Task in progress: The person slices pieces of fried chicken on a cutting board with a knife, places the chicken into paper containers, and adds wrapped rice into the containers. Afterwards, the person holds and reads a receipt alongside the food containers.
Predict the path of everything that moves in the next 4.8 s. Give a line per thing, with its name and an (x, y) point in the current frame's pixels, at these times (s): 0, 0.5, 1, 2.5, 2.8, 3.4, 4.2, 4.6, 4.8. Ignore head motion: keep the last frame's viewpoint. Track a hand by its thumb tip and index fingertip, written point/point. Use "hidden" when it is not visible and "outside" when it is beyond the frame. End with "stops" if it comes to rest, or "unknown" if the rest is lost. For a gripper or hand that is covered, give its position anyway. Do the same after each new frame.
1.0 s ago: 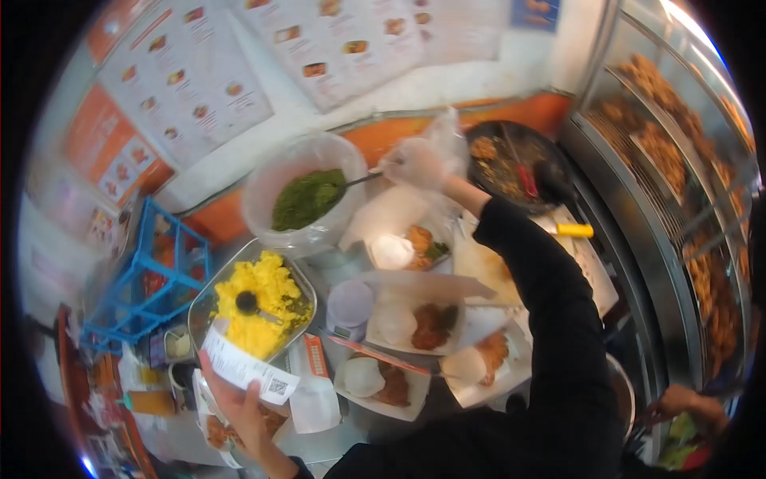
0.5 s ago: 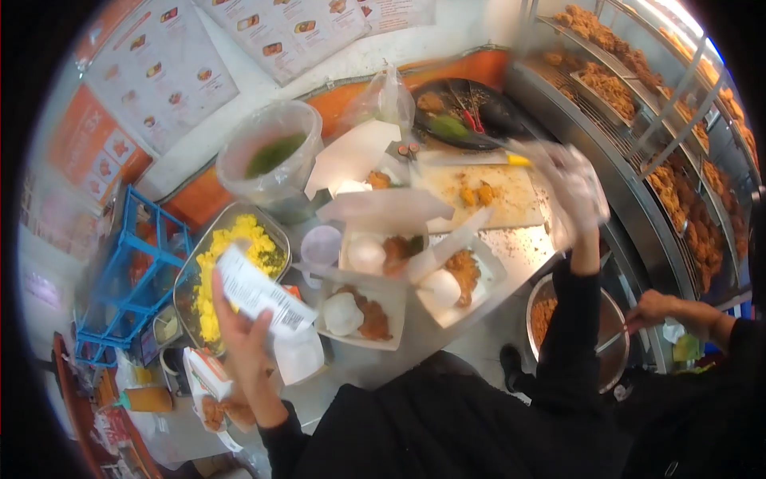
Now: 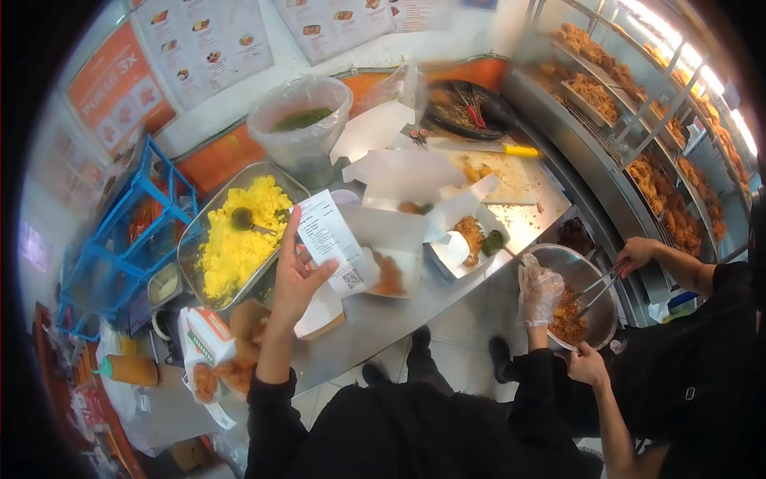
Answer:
white paper receipt: (335, 244) (296, 263) (279, 263) (312, 210) (314, 220) (244, 337) (216, 348) (181, 380) (156, 413)
black long-handled sauce spoon: (506, 251) (504, 248) (438, 258) hidden hidden (317, 109) (317, 109) hidden hidden
sliced fried chicken pieces: (476, 172) (476, 172) (476, 172) (476, 172) (462, 169) (481, 138) (297, 318) (305, 314) (305, 314)
left hand: (336, 260)/(298, 204) (301, 281)/(262, 230) (283, 279)/(246, 231) (315, 217)/(271, 194) (321, 222)/(270, 210) (251, 345)/(203, 350) (224, 359)/(185, 340) (188, 388)/(152, 384) (162, 418)/(136, 421)
right hand: (533, 267)/(533, 265) (532, 273)/(532, 272) (464, 289)/(458, 277) (483, 159)/(489, 152) (461, 174)/(463, 155) (479, 134)/(473, 127) (302, 322)/(292, 303) (323, 333)/(328, 321) (266, 304)/(273, 293)

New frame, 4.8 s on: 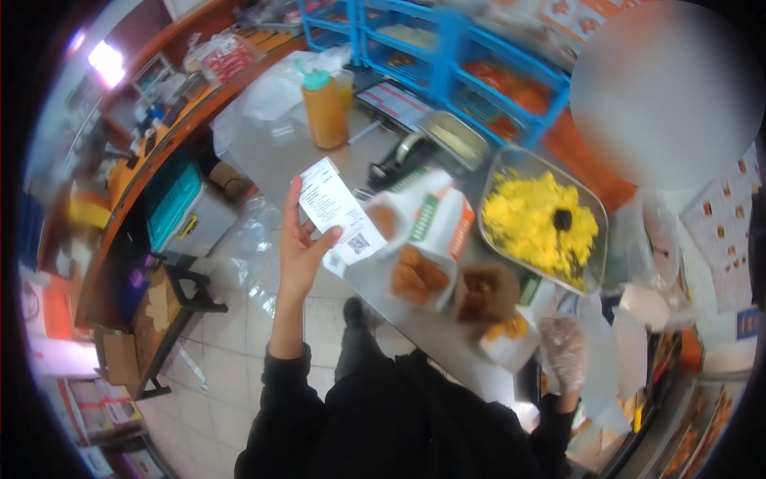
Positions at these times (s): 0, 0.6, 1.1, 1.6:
white paper receipt: (340, 212) (245, 48) (251, 42) (260, 40)
left hand: (339, 225)/(297, 173) (245, 55)/(227, 41) (251, 50)/(245, 36) (260, 48)/(256, 34)
right hand: (544, 325)/(550, 323) (322, 14)/(331, 16) (332, 17)/(336, 15) (349, 21)/(355, 21)

